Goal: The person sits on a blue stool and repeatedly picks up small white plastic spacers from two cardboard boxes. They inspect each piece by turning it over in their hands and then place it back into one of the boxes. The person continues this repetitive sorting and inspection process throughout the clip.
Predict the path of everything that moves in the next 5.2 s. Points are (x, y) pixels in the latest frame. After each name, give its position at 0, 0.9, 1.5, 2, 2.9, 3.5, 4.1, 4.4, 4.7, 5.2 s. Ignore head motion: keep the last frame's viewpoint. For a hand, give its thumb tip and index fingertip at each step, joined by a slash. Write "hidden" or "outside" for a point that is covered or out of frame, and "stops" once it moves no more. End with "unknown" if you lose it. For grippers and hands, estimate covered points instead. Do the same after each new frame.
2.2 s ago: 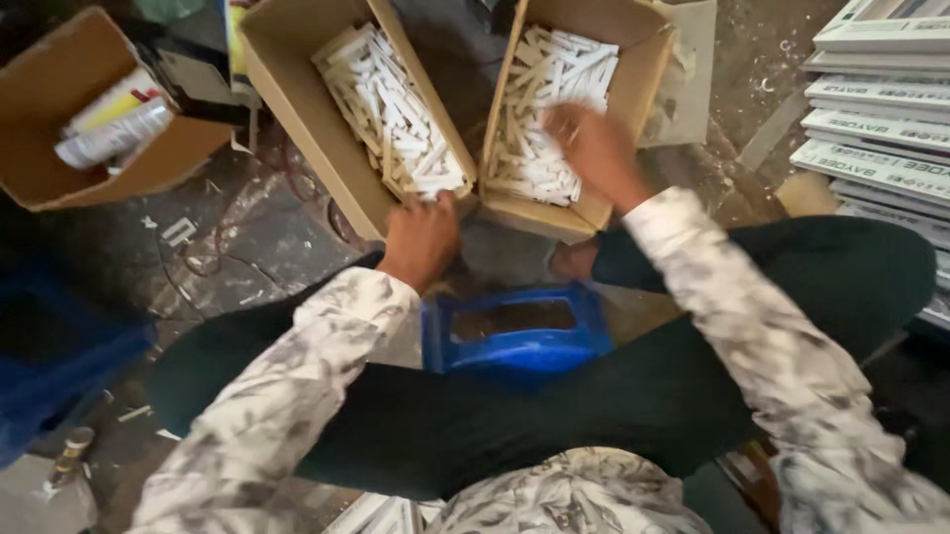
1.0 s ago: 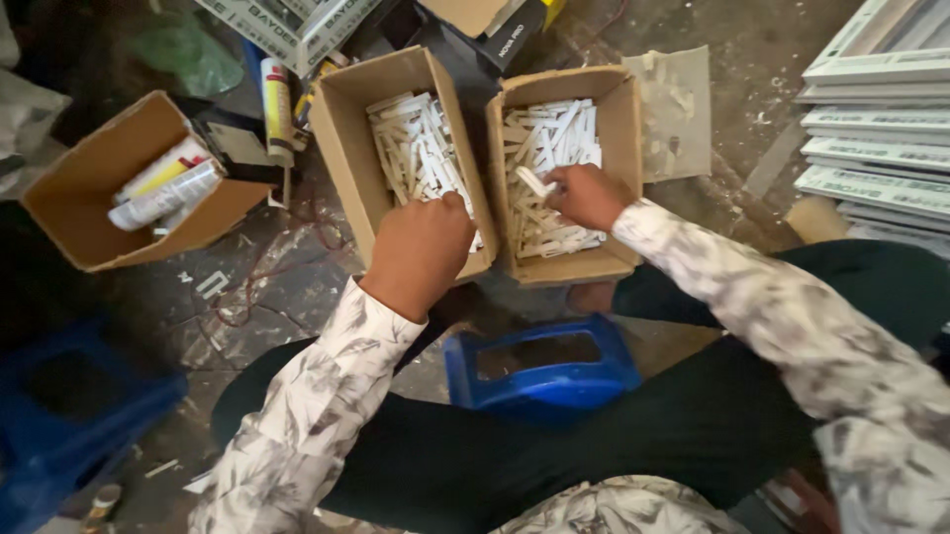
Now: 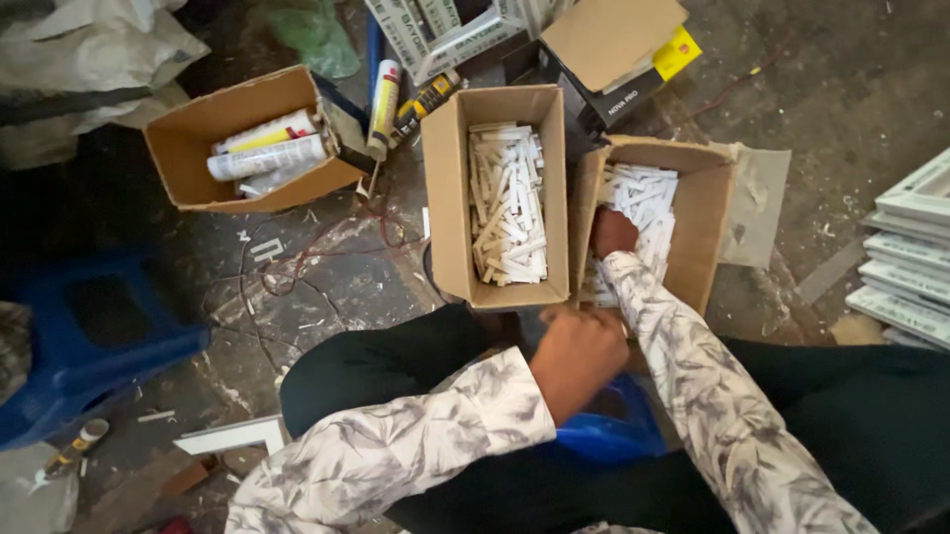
white slotted plastic spacer: hidden (588, 254) (609, 263) (593, 263) (614, 285) (614, 280) (615, 284) (615, 282) (615, 288) (603, 284)
white plastic spacer with peg: hidden (636, 286) (653, 273) (614, 284) (637, 282) (657, 277) (647, 286) (635, 287) (628, 290) (611, 290)
left hand: (601, 345)/(595, 331) (580, 241)/(619, 231) (603, 258)/(620, 246) (590, 268)/(603, 260) (611, 284)/(618, 268) (610, 281)/(617, 267) (612, 282)/(621, 265) (613, 284)/(622, 263) (615, 289)/(622, 271) (626, 297)/(615, 261)
right hand: (592, 217)/(597, 216) (648, 300)/(615, 290) (648, 290)/(632, 274) (632, 291)/(624, 270) (642, 297)/(649, 274) (660, 292)/(662, 273) (654, 299)/(660, 273) (639, 302)/(647, 280) (627, 306)/(635, 284) (616, 312)/(618, 295)

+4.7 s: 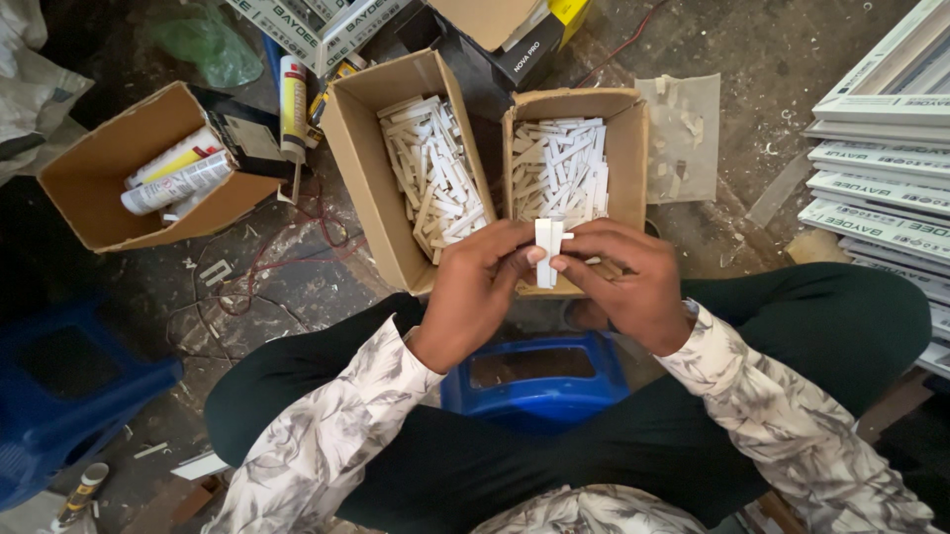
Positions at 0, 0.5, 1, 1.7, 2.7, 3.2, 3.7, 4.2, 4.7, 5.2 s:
white slotted plastic spacer: (542, 252) (532, 250) (532, 255) (529, 254) (533, 235) (531, 234) (546, 254) (548, 261) (545, 235) (538, 266)
white plastic spacer with peg: (555, 252) (541, 255) (541, 258) (537, 262) (540, 239) (540, 237) (552, 256) (553, 262) (550, 235) (541, 267)
left hand: (539, 254)/(545, 234) (553, 260)/(539, 225) (538, 255)/(538, 237) (533, 248)/(533, 243) (507, 239)/(526, 214) (509, 235)/(523, 224) (541, 275)/(538, 239) (539, 276)/(539, 247) (536, 253)/(539, 233) (541, 256)/(538, 239)
right hand: (558, 268)/(562, 245) (552, 275)/(550, 258) (551, 281)/(548, 265) (546, 281)/(543, 267) (561, 256)/(556, 222) (570, 249)/(564, 219) (579, 269)/(555, 239) (573, 270)/(552, 245) (553, 256)/(541, 253) (547, 269)/(550, 266)

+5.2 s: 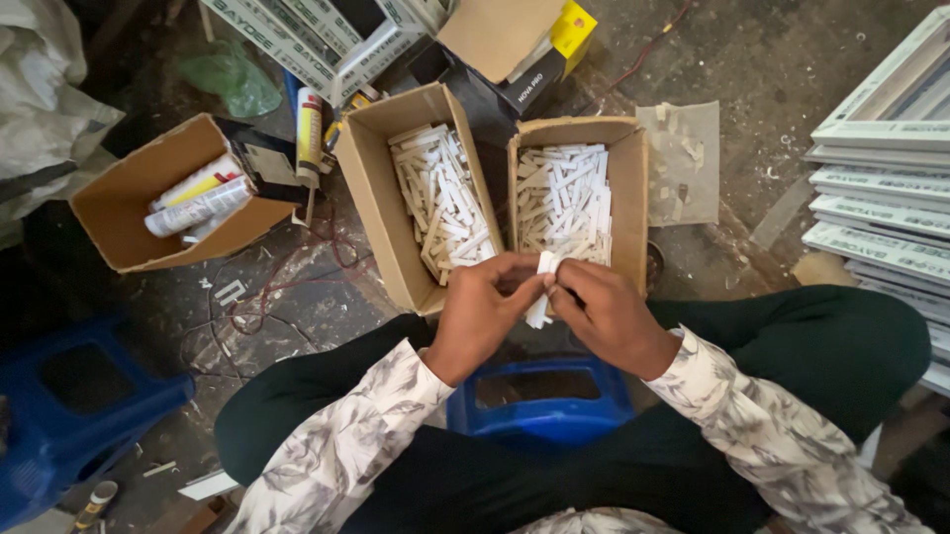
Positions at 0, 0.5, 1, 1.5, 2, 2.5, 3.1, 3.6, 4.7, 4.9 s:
white slotted plastic spacer: (542, 288) (557, 260) (567, 212) (565, 201) (574, 202) (570, 209) (568, 197) (574, 192) (443, 172) hidden
white plastic spacer with peg: (545, 289) (560, 261) (569, 213) (568, 203) (576, 203) (572, 211) (571, 198) (578, 193) (445, 173) hidden
left hand: (545, 278)/(543, 262) (560, 261)/(550, 251) (566, 216)/(558, 208) (554, 189)/(554, 183) (573, 195)/(575, 182) (565, 198)/(570, 187) (553, 181)/(552, 180) (542, 177)/(548, 180) (456, 171)/(434, 178) (454, 192)/(433, 194)
right hand: (551, 292)/(554, 289) (564, 282)/(561, 270) (578, 244)/(585, 238) (589, 222)/(570, 225) (595, 220)/(578, 228) (589, 225)/(580, 238) (593, 219)/(586, 200) (608, 209)/(599, 190) (574, 275)/(573, 260) (577, 271)/(575, 256)

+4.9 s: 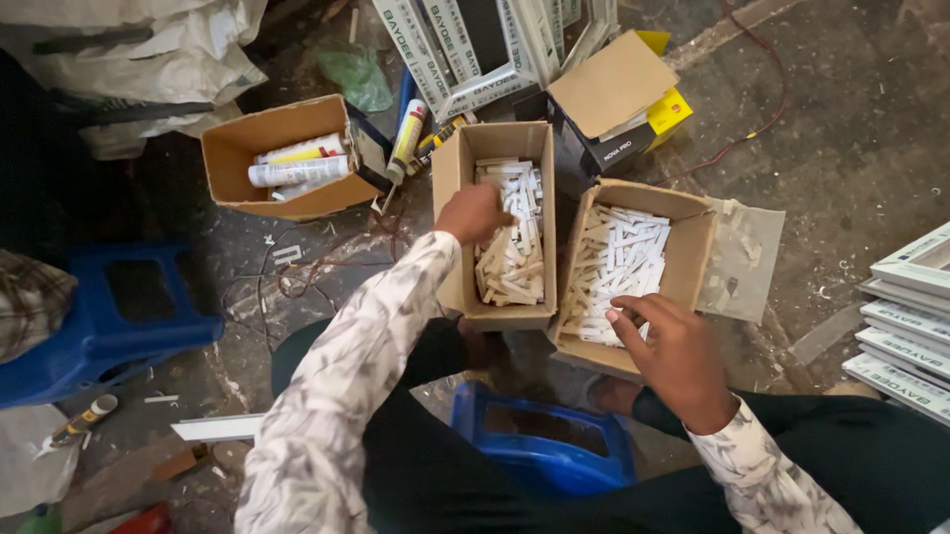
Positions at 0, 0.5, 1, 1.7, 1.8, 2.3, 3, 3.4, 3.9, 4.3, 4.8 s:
left hand: (511, 220)/(492, 217) (510, 179)/(511, 176) (530, 182)/(525, 179) (560, 294)/(566, 265) (562, 299)/(566, 273) (568, 302)/(585, 276) (560, 289)/(574, 273) (565, 284)/(571, 278) (574, 269)/(568, 283) (535, 226)/(527, 238) (509, 216)/(501, 205)
right hand: (611, 319)/(613, 305) (617, 323)/(623, 312) (623, 315)/(629, 305) (578, 333)/(560, 310) (571, 336)/(551, 321) (575, 336)/(555, 321) (574, 334)/(586, 324) (576, 341)/(587, 338) (587, 348)/(584, 331) (602, 345)/(602, 334) (611, 326)/(622, 326)

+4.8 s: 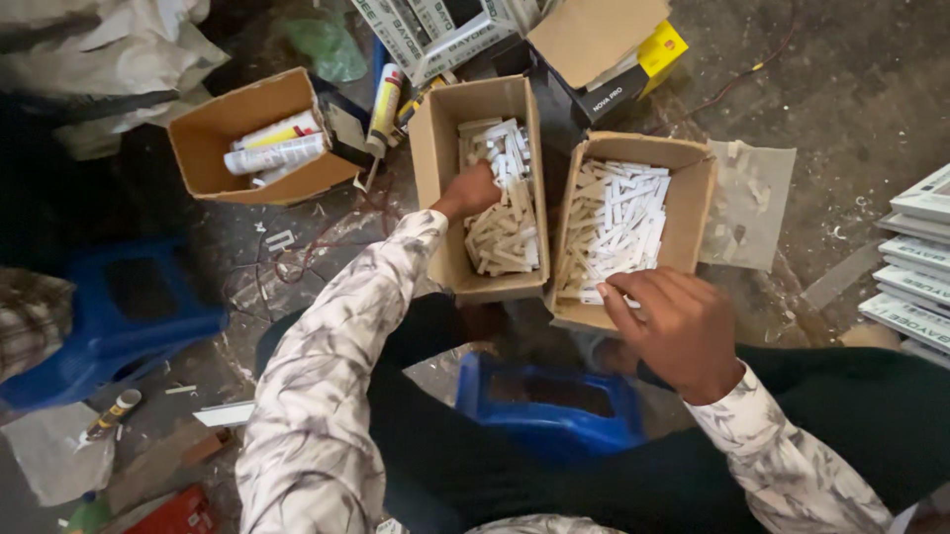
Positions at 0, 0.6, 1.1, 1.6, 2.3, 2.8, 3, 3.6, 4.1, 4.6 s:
white slotted plastic spacer: hidden hidden hidden hidden hidden hidden (653, 220) (609, 256) (587, 224) (586, 223)
white plastic spacer with peg: hidden hidden hidden hidden hidden (615, 186) (620, 178) (657, 202) (676, 193) (605, 239)
left hand: (502, 181)/(493, 170) (511, 199)/(512, 196) (508, 204)/(513, 184) (481, 299)/(477, 290) (512, 300)/(504, 290) (525, 278)/(519, 275) (582, 285)/(569, 265) (595, 272)/(578, 260) (566, 255)/(582, 219) (565, 248)/(586, 242)
right hand: (605, 288)/(617, 287) (617, 261)/(627, 260) (662, 205)/(664, 196) (608, 205)/(606, 186) (615, 182)/(626, 169) (622, 194)/(636, 197) (633, 207)/(623, 215) (652, 236)/(621, 228) (674, 230)/(654, 216) (610, 270)/(610, 259)

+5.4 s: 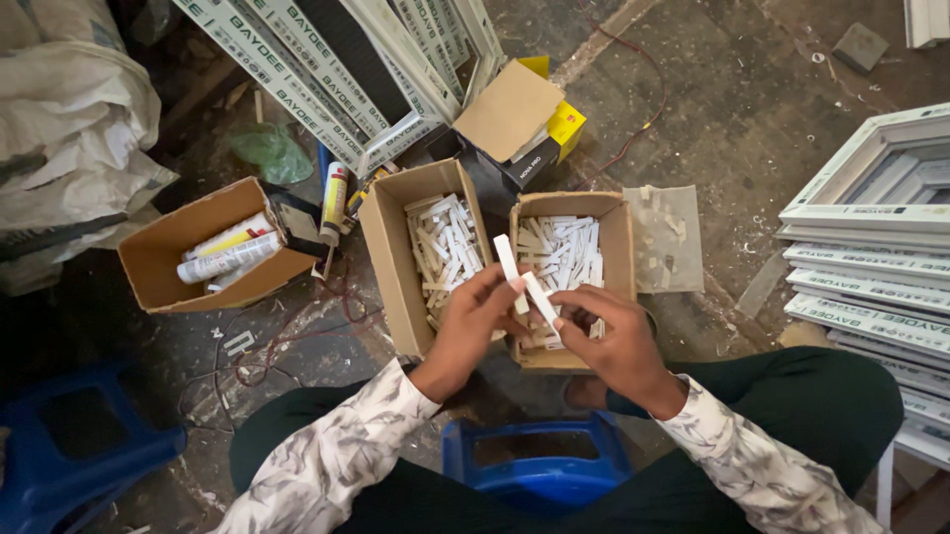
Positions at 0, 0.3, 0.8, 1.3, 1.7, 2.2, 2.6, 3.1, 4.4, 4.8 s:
white slotted plastic spacer: (511, 273) (514, 282) (524, 298) (525, 299) (521, 306) (522, 311) (523, 285) (525, 290) (535, 301) (524, 308)
white plastic spacer with peg: (542, 301) (550, 302) (539, 304) (536, 303) (547, 300) (554, 298) (562, 313) (541, 317) (542, 304) (528, 310)
left hand: (516, 285)/(533, 277) (516, 284)/(522, 257) (526, 306)/(531, 269) (529, 307)/(530, 279) (526, 311)/(533, 286) (530, 301)/(533, 294) (528, 295)/(523, 274) (528, 302)/(522, 274) (544, 333)/(528, 273) (535, 349)/(525, 280)
right hand: (560, 325)/(555, 302) (565, 319)/(557, 300) (556, 331)/(550, 299) (550, 337)/(546, 299) (558, 335)/(556, 289) (568, 330)/(563, 287) (579, 329)/(560, 306) (556, 346)/(548, 300) (549, 334)/(546, 287) (536, 337)/(533, 287)

